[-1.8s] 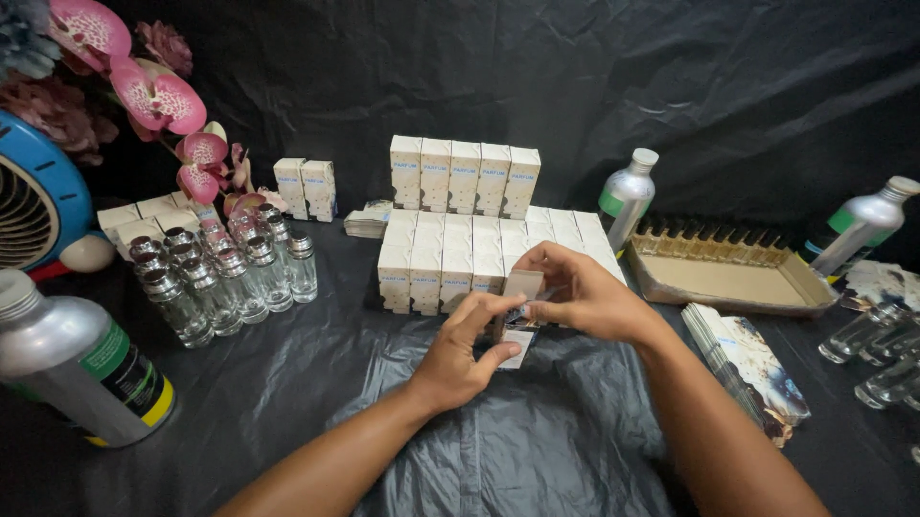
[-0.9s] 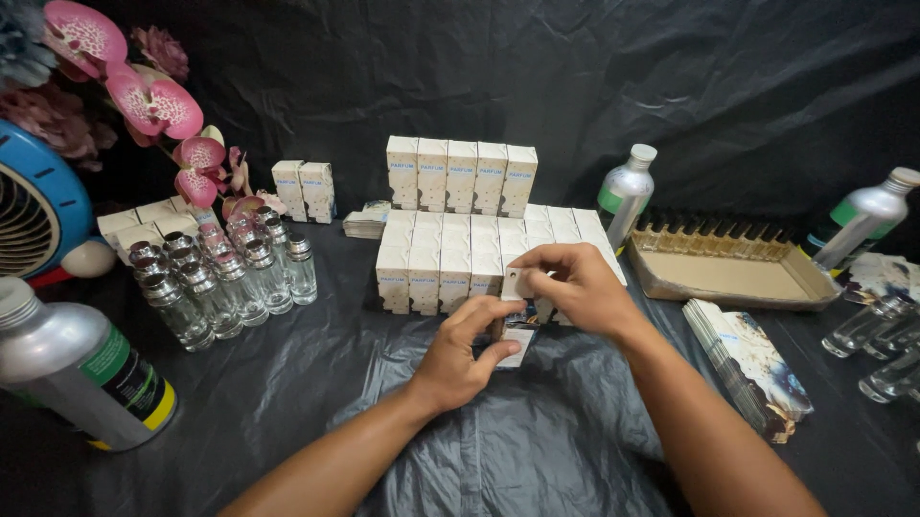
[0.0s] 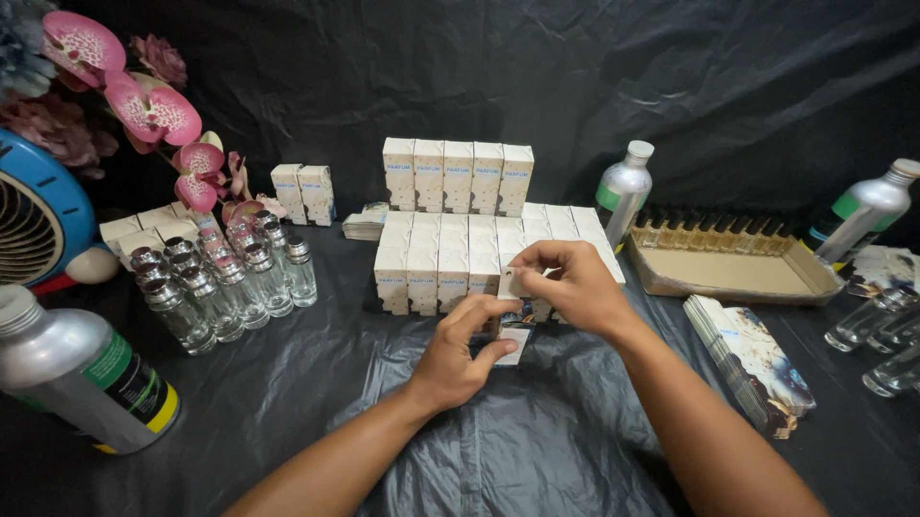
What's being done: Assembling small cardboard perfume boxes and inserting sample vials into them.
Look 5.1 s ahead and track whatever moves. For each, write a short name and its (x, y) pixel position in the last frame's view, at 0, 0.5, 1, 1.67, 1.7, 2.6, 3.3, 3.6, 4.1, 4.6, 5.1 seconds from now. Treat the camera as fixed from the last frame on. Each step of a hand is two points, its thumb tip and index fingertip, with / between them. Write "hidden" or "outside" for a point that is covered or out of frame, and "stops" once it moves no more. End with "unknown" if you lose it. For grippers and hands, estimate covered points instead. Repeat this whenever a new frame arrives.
assembled white perfume box: (512, 327) (512, 328) (512, 329) (511, 329) (511, 329) (511, 329) (507, 331) (507, 332) (508, 331) (516, 336) (530, 323)
left hand: (517, 341)/(520, 305) (518, 342)/(521, 306) (516, 341)/(522, 305) (517, 341)/(521, 305) (517, 342)/(521, 305) (516, 340)/(521, 304) (515, 341)/(493, 305) (515, 340)/(492, 304) (513, 338)/(493, 303) (525, 358)/(504, 310) (524, 348)/(499, 288)
right hand: (516, 274)/(511, 269) (515, 273)/(511, 271) (520, 273)/(514, 270) (520, 274)/(513, 268) (519, 274)/(513, 269) (518, 275)/(511, 268) (511, 316)/(512, 305) (508, 320)/(513, 310) (521, 345)/(512, 328) (545, 348)/(541, 328) (546, 327)/(537, 293)

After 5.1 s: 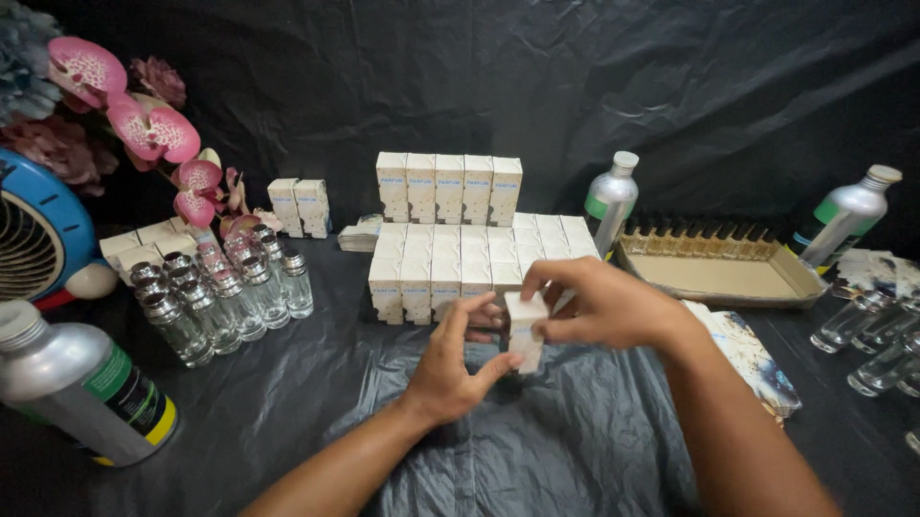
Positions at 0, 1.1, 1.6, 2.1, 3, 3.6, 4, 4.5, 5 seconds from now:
assembled white perfume box: (525, 332) (531, 193) stops
foldable printed perfume carton: (752, 360) (752, 360) (752, 360) (752, 360) (758, 355) (788, 324) (700, 294) (546, 292) (511, 292)
left hand: (519, 357)/(494, 298) (517, 185)/(521, 165) (516, 177)/(524, 162) (607, 211)/(609, 198) (722, 365)/(720, 358) (779, 299)/(715, 295) (687, 266)/(629, 236) (566, 287)/(550, 234) (536, 271)/(521, 259)
right hand: (540, 335)/(531, 302) (544, 182)/(535, 160) (551, 182)/(534, 154) (622, 197)/(619, 194) (736, 370)/(769, 369) (763, 318)/(763, 285) (663, 304)/(657, 237) (546, 306)/(542, 244) (541, 253)/(550, 211)

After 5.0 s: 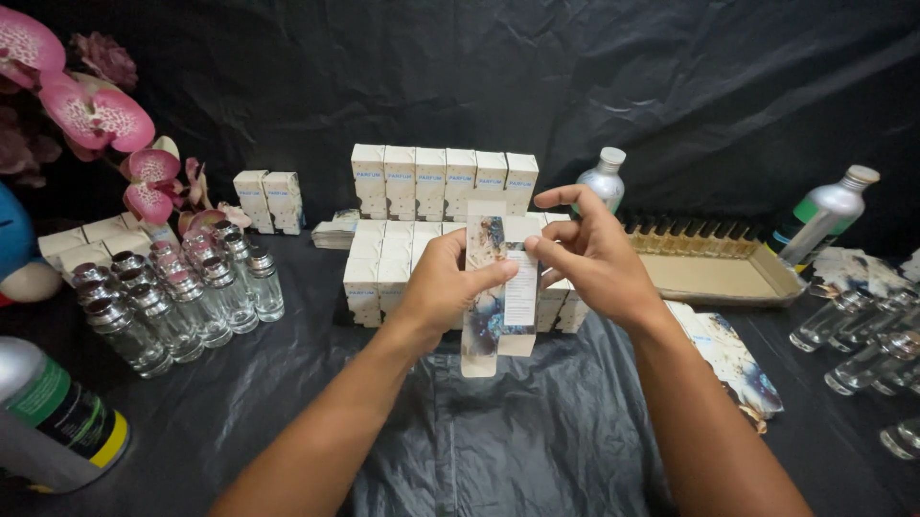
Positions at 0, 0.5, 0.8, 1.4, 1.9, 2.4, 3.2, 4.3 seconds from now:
foldable printed perfume carton: (499, 289) (480, 279) (482, 282) (480, 281) (482, 285) (481, 270) (497, 281) (489, 275)
left hand: (523, 265)/(507, 252) (501, 244)/(493, 234) (512, 252)/(504, 238) (501, 249)/(497, 234) (508, 255)/(503, 238) (482, 221)/(448, 213) (509, 281)/(503, 250) (492, 236)/(488, 250)
right hand: (528, 246)/(537, 202) (505, 303)/(501, 241) (514, 274)/(526, 213) (513, 273)/(523, 216) (516, 255)/(528, 211) (514, 291)/(514, 223) (518, 251)/(520, 237) (504, 305)/(515, 295)

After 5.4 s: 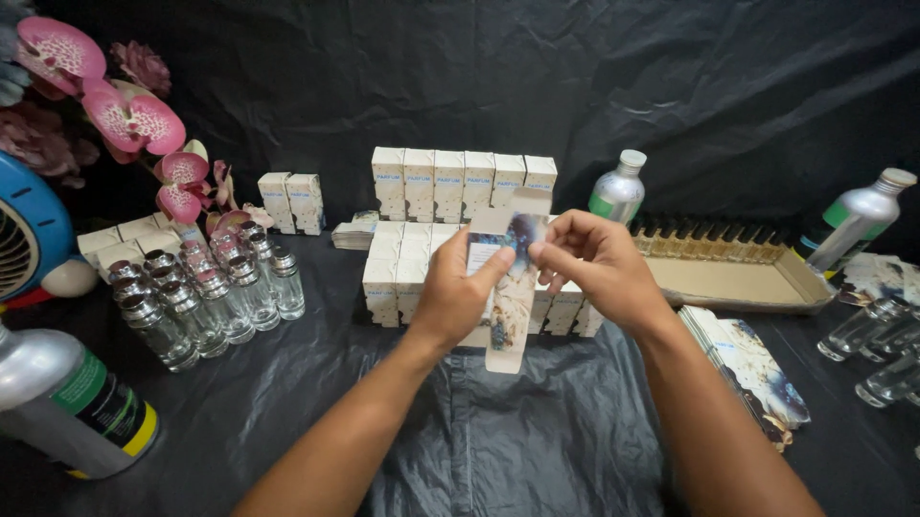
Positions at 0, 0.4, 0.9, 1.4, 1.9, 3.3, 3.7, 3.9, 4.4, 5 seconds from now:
foldable printed perfume carton: (506, 281) (503, 273) (516, 285) (531, 312) (534, 319) stops
left hand: (511, 247)/(510, 256) (510, 242)/(504, 247) (532, 275)/(513, 242) (550, 330)/(531, 280) (553, 338)/(541, 283) stops
right hand: (531, 252)/(537, 248) (522, 283)/(523, 273) (537, 260)/(528, 259) (570, 206)/(549, 234) (539, 249)/(534, 247) (537, 257)/(537, 253) (554, 257)/(541, 248) (540, 259)/(536, 255) stops

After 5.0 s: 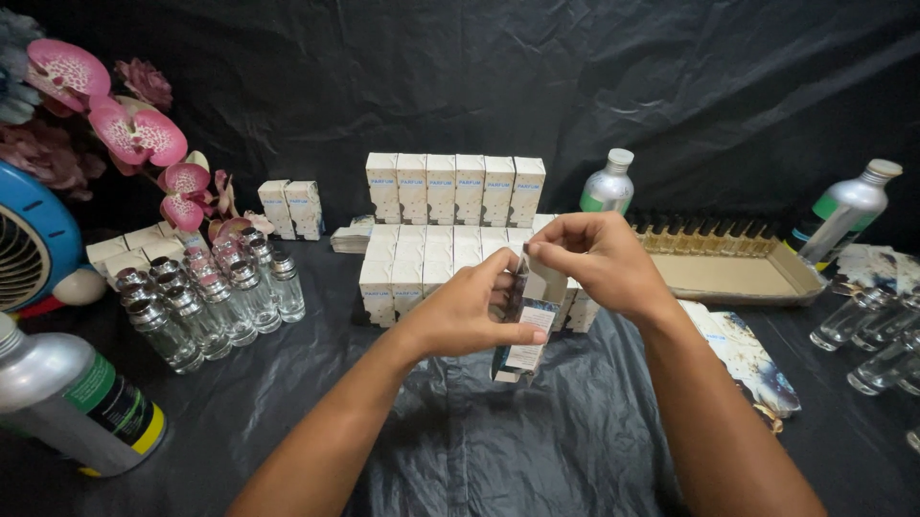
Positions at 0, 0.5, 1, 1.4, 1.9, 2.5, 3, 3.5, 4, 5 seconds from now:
foldable printed perfume carton: (528, 314) (527, 314) (526, 312) (526, 297) (527, 298) (527, 302) (520, 304) (517, 291) (532, 295) (643, 318)
left hand: (544, 335)/(531, 281) (544, 336)/(529, 282) (539, 341)/(524, 266) (537, 315)/(510, 238) (538, 318)/(513, 240) (539, 317)/(537, 271) (529, 303)/(502, 247) (523, 276)/(494, 241) (509, 330)/(517, 257) (643, 328)/(633, 293)
right hand: (529, 250)/(525, 249) (527, 254)/(527, 249) (541, 249)/(535, 238) (557, 242)/(556, 214) (549, 249)/(534, 227) (560, 239)/(538, 203) (541, 256)/(537, 256) (533, 318)/(526, 236) (544, 303)/(547, 200) (667, 229)/(656, 220)

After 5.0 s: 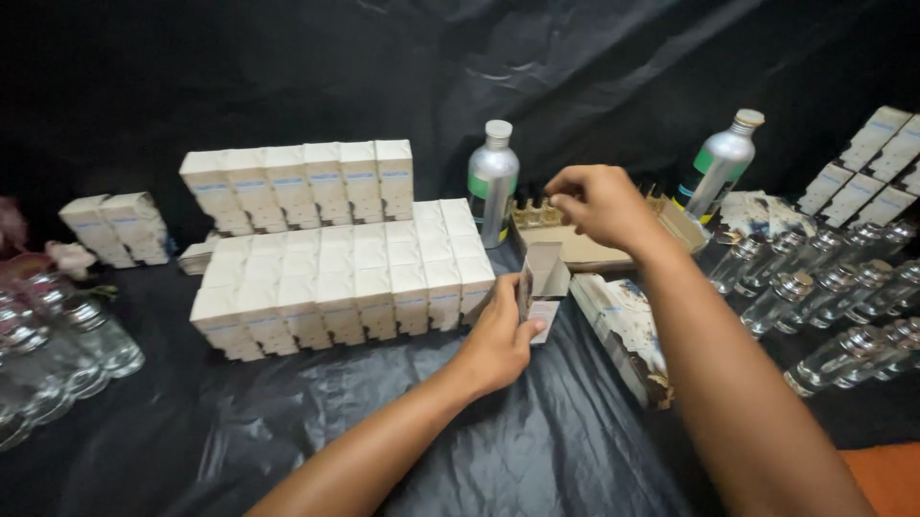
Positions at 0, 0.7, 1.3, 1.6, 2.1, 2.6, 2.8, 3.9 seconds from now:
foldable printed perfume carton: (540, 304) (536, 306) (458, 333) (402, 346) (385, 356) (372, 357) stops
amber sample vial with black cap: (520, 211) (519, 211) (469, 205) (385, 316) hidden hidden hidden hidden
left hand: (540, 315)/(528, 278) (530, 326)/(521, 284) (459, 349)/(447, 305) (405, 358)/(390, 316) (387, 365)/(377, 327) (376, 370)/(343, 307) (376, 368)/(349, 310) (379, 370)/(387, 327)
right hand: (557, 203)/(547, 194) (532, 206)/(523, 201) (480, 185)/(484, 171) (386, 299)/(374, 287) (371, 343)/(373, 337) (402, 280)/(395, 273) (395, 316)/(381, 308) (361, 289)/(357, 294)

